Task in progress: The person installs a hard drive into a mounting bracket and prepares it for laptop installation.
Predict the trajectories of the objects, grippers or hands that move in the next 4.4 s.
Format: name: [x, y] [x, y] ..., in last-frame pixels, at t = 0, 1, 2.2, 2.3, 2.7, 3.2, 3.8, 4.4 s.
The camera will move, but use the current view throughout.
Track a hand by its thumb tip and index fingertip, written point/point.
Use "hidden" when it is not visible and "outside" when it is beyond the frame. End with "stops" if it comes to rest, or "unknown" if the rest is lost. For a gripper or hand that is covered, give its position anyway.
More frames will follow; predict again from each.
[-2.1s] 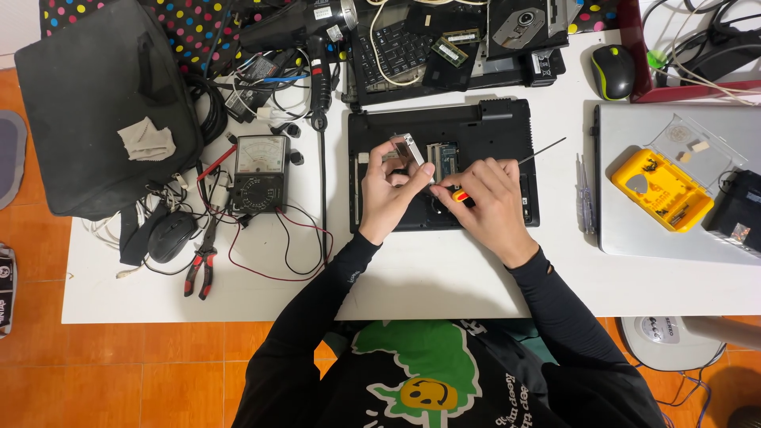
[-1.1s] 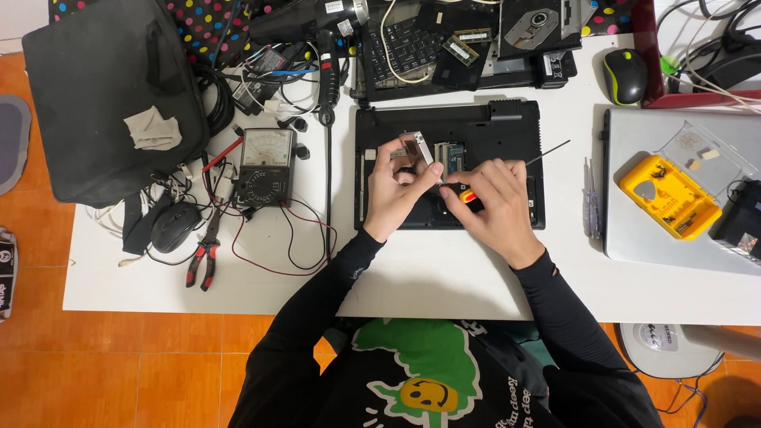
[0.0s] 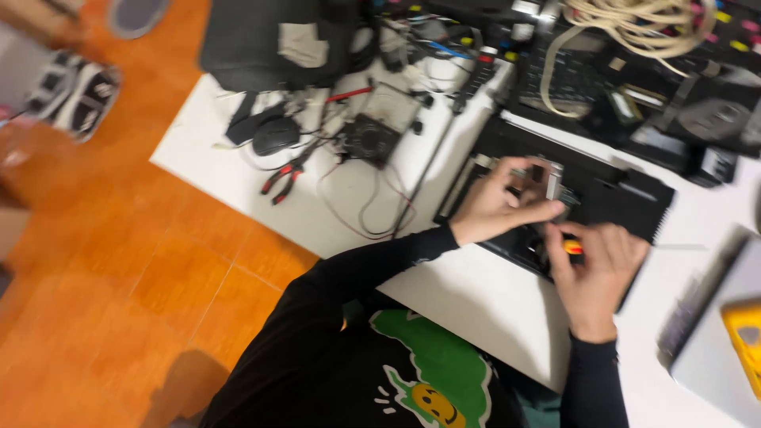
hard drive in silver metal bracket: [547, 183] [521, 175] [523, 166] [525, 165] [523, 164] [523, 163] [523, 167] [530, 161]
yellow and red handled screwdriver: [575, 247] [656, 263] [713, 189] [707, 185] [706, 181] [682, 187] [621, 196] [640, 193]
left hand: [550, 210]/[541, 164] [531, 185]/[519, 153] [537, 174]/[518, 153] [537, 175]/[517, 153] [536, 174]/[518, 156] [536, 175]/[517, 156] [533, 177]/[517, 154] [536, 171]/[528, 150]
right hand: [547, 230]/[561, 236] [641, 260]/[654, 233] [689, 195]/[733, 168] [682, 189]/[726, 164] [684, 185]/[722, 159] [662, 191]/[707, 152] [599, 198]/[620, 168] [621, 193]/[640, 159]

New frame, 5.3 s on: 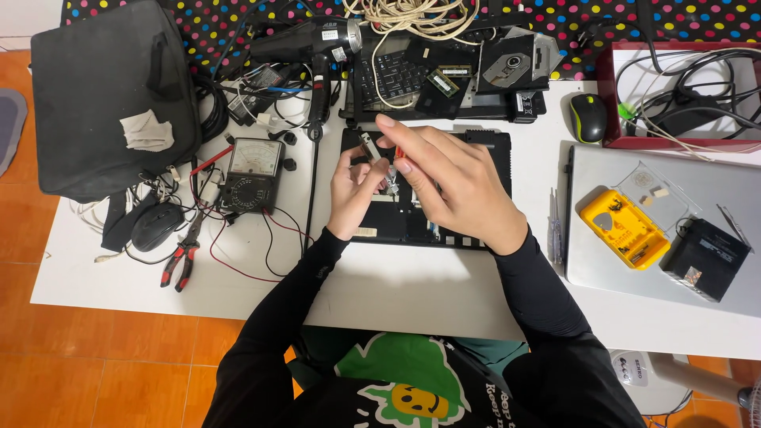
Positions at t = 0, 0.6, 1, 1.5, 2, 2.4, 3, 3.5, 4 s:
yellow and red handled screwdriver: [400, 155] [406, 152] [408, 157] [407, 159] [411, 151] [412, 155] [419, 150] [423, 142] [426, 140]
right hand: [397, 159]/[383, 115] [401, 159]/[390, 118] [394, 173]/[397, 135] [395, 170]/[397, 139] [402, 161]/[398, 128] [404, 162]/[401, 134] [411, 158]/[407, 131] [412, 150]/[411, 114] [415, 148]/[418, 114]

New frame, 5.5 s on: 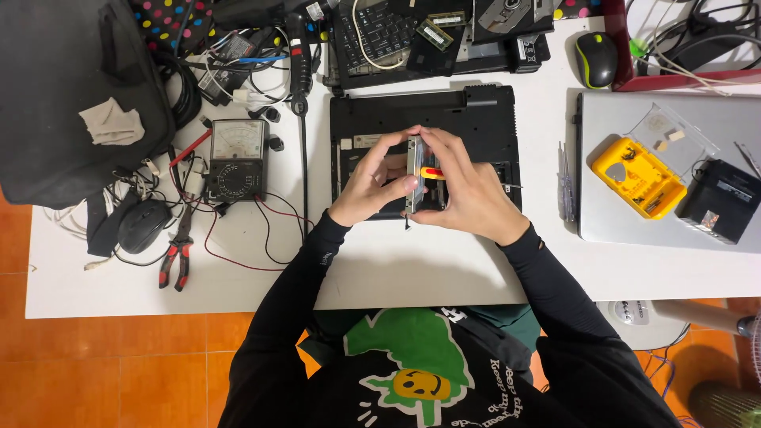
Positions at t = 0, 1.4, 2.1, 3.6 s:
hard drive in silver metal bracket: [414, 171] [368, 136] [368, 136] [425, 171]
yellow and red handled screwdriver: [435, 174] [630, 93] [553, 129] [537, 143]
left hand: [415, 182]/[416, 132] [352, 133]/[350, 106] [354, 133]/[345, 101] [406, 172]/[411, 162]
right hand: [412, 220]/[426, 129] [608, 86]/[627, 84] [550, 124]/[557, 126] [444, 167]/[434, 165]

